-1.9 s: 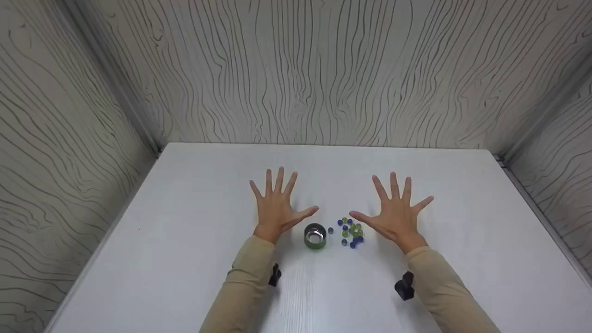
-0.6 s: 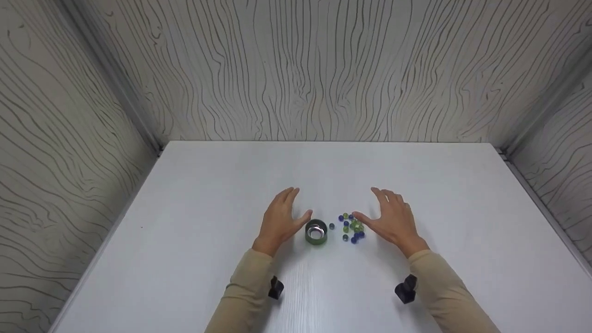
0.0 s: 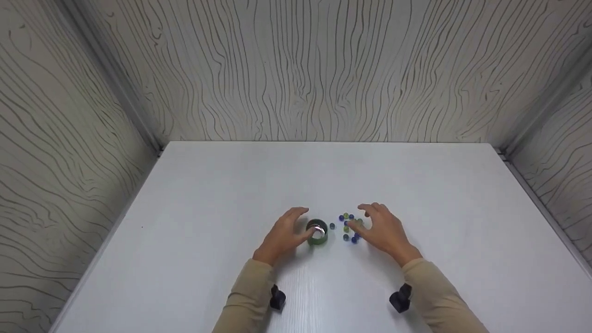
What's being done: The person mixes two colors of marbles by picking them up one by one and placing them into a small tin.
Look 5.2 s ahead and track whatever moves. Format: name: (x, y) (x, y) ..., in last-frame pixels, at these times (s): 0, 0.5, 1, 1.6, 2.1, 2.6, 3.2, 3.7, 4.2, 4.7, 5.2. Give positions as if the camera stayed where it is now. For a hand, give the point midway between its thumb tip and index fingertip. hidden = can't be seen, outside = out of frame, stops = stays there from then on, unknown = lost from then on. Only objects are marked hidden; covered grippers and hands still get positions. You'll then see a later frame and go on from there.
teal glass marble: (332, 226) (332, 226) (332, 226) (333, 225) (333, 224) (333, 223) (330, 221) (328, 224) (327, 225) (324, 227) (311, 231)
left hand: (319, 227) (325, 234) stops
right hand: (360, 224) (348, 233) (343, 235) (340, 234) (339, 233) (340, 231) (337, 229) (334, 233) stops

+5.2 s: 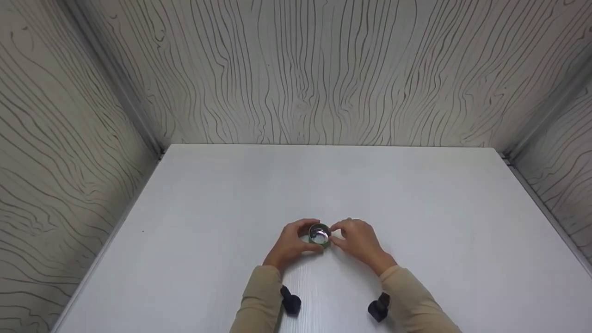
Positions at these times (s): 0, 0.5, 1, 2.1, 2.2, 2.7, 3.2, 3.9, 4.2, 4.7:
teal glass marble: hidden hidden (349, 242) (349, 242) (349, 242) (349, 241) (349, 242) (347, 237) (346, 235) (340, 232)
right hand: (338, 242) (346, 244) (353, 246) (356, 249) (356, 249) (355, 250) (356, 250) (354, 246) (353, 245) (347, 241)

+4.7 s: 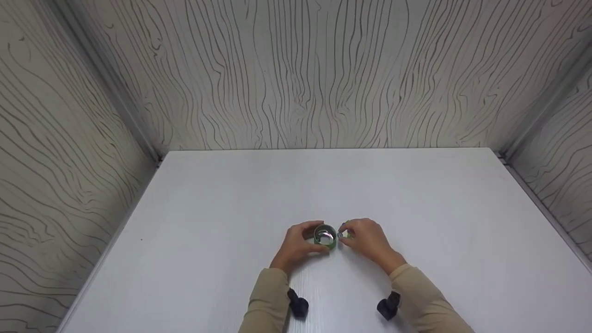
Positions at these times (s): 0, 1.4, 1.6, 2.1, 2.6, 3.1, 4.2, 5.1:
right hand: (347, 244) (342, 243) (345, 243) (352, 246) (356, 251) (363, 256) stops

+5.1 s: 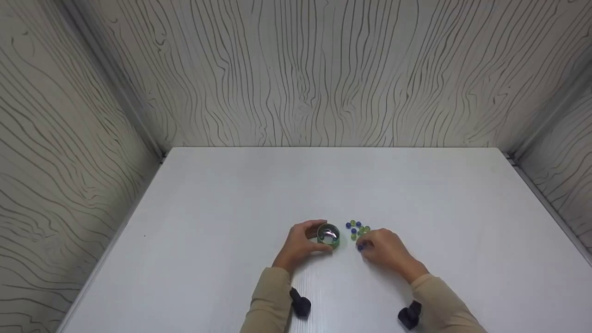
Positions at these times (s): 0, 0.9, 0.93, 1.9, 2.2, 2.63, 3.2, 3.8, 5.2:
dark blue glass marble: (360, 247) (357, 243) (358, 243) (349, 238) (346, 237) (343, 236) (341, 235) (337, 234) (333, 234)
right hand: (369, 257) (364, 252) (363, 252) (355, 246) (353, 245) (349, 245) (347, 244) (343, 244) (341, 244)

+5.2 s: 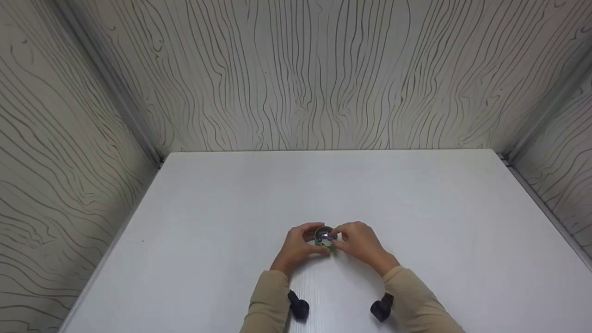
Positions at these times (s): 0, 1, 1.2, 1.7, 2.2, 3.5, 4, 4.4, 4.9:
right hand: (339, 246) (347, 249) (349, 250) (354, 251) (361, 253) (370, 256) stops

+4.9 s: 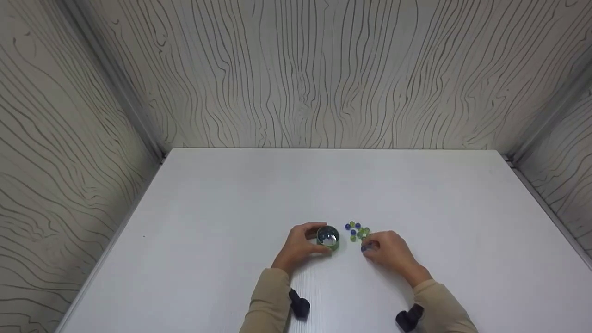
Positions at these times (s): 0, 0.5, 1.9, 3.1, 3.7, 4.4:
dark blue glass marble: (364, 248) (363, 248) (355, 242) (344, 237) (342, 236) (340, 236)
right hand: (371, 258) (371, 257) (359, 251) (351, 245) (348, 245) (345, 243)

